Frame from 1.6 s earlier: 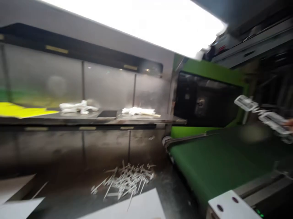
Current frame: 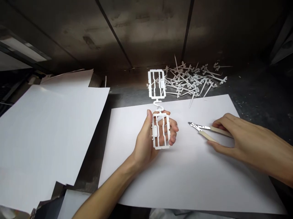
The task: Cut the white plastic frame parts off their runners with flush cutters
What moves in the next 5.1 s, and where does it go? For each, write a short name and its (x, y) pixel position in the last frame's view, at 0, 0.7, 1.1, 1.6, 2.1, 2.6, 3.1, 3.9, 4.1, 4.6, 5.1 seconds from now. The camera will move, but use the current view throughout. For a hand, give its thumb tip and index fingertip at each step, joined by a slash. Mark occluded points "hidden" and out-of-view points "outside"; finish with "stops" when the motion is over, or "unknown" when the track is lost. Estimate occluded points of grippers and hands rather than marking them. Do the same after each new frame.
white plastic frame pair on runner: (159, 107) (155, 106) (178, 125) (183, 129) (197, 126) (176, 108) (162, 106) (168, 109) (169, 110) (177, 111) (179, 114)
flush cutters with cream handles: (207, 131) (235, 103) (253, 103) (267, 99) (279, 99) (280, 102) (247, 109) (244, 110) (244, 110) (235, 110) (215, 129)
left hand: (150, 110)/(170, 116) (145, 108)/(166, 115) (166, 125)/(183, 141) (179, 131)/(185, 139) (193, 141)/(185, 132) (175, 125)/(173, 115) (152, 111)/(173, 115) (176, 131)/(179, 119) (167, 117)/(180, 120) (167, 116)/(181, 124) (177, 124)/(178, 121)
right hand: (208, 139)/(216, 130) (262, 95)/(247, 119) (233, 126)/(227, 125) (227, 114)/(222, 113) (237, 102)/(233, 106) (244, 100)/(237, 105) (221, 112)/(218, 113) (217, 115)/(216, 114) (216, 115)/(215, 114) (213, 117)/(209, 116) (201, 131)/(202, 131)

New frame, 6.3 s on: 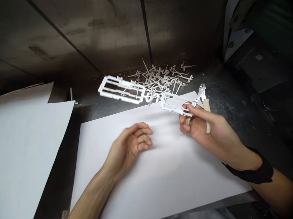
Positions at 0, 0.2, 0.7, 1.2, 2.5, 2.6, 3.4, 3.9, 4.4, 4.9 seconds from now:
white plastic frame pair on runner: (152, 98) (137, 127) (128, 126) (125, 131) (129, 135) (129, 135) (120, 131) (128, 112) (129, 109) (146, 111)
flush cutters with cream handles: (201, 106) (185, 117) (186, 117) (184, 118) (184, 118) (184, 119) (183, 121) (180, 121) (178, 122) (190, 122)
left hand: (140, 125)/(149, 126) (161, 145)/(163, 126) (147, 136)/(151, 118) (150, 140)/(149, 114) (161, 146)/(153, 120) (160, 145)/(153, 120) (151, 144)/(153, 125) (126, 131)/(154, 122) (125, 129)/(153, 122) (155, 137)/(142, 135)
right hand: (188, 106)/(188, 110) (173, 121)/(169, 128) (174, 122)/(173, 130) (173, 124)/(175, 134) (173, 125)/(174, 134) (173, 125)/(173, 134) (171, 127)/(172, 137) (169, 127)/(172, 133) (168, 130)/(172, 135) (176, 125)/(183, 132)

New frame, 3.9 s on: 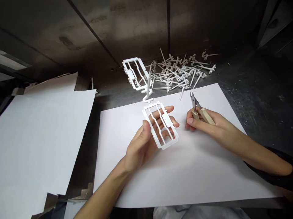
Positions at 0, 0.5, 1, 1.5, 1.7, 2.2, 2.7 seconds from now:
white plastic frame pair on runner: (148, 97) (149, 95) (164, 99) (178, 104) (179, 105) (183, 109) (185, 114)
flush cutters with cream handles: (199, 111) (197, 113) (213, 113) (196, 124) (197, 125) (197, 128) (197, 131)
left hand: (146, 116)/(173, 110) (145, 114)/(173, 110) (172, 126)/(158, 123) (171, 124)/(171, 122) (172, 126)/(174, 123) (174, 129)/(177, 128) (177, 131)/(177, 124)
right hand: (186, 118)/(189, 124) (185, 121)/(188, 126) (196, 115)/(202, 123) (191, 128)/(197, 132) (190, 128)/(196, 133) (188, 132)/(194, 137) (190, 135)/(200, 142)

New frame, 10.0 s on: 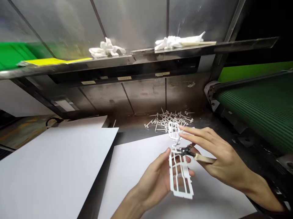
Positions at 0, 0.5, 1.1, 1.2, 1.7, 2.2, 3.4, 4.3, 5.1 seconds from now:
flush cutters with cream handles: (194, 155) (194, 141) (192, 146) (192, 145) (192, 146) (192, 144) (195, 141) (194, 144) (188, 155)
white plastic frame pair on runner: (177, 147) (163, 131) (163, 130) (163, 129) (167, 134) (168, 136) (165, 134) (167, 135) (175, 138)
left hand: (169, 147)/(186, 151) (156, 135)/(170, 133) (158, 136)/(172, 135) (158, 136)/(172, 135) (161, 139)/(176, 140) (162, 141)/(175, 143) (160, 136)/(172, 138) (158, 139)/(173, 141) (174, 147)/(173, 150)
right hand: (195, 148)/(182, 136) (186, 142)/(184, 141) (184, 147)/(183, 150) (184, 147)/(183, 149) (184, 143)/(184, 151) (185, 141)/(183, 148) (186, 143)/(185, 145) (185, 144)/(184, 148) (185, 158)/(190, 161)

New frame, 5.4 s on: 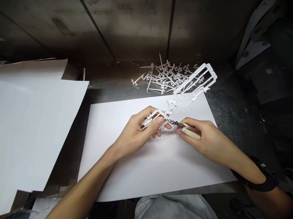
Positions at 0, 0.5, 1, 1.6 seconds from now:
white plastic frame pair on runner: (172, 106) (172, 108) (173, 113) (175, 114)
left hand: (166, 119)/(165, 122) (166, 119)/(164, 126) (168, 123)/(166, 131) (172, 127)/(167, 132)

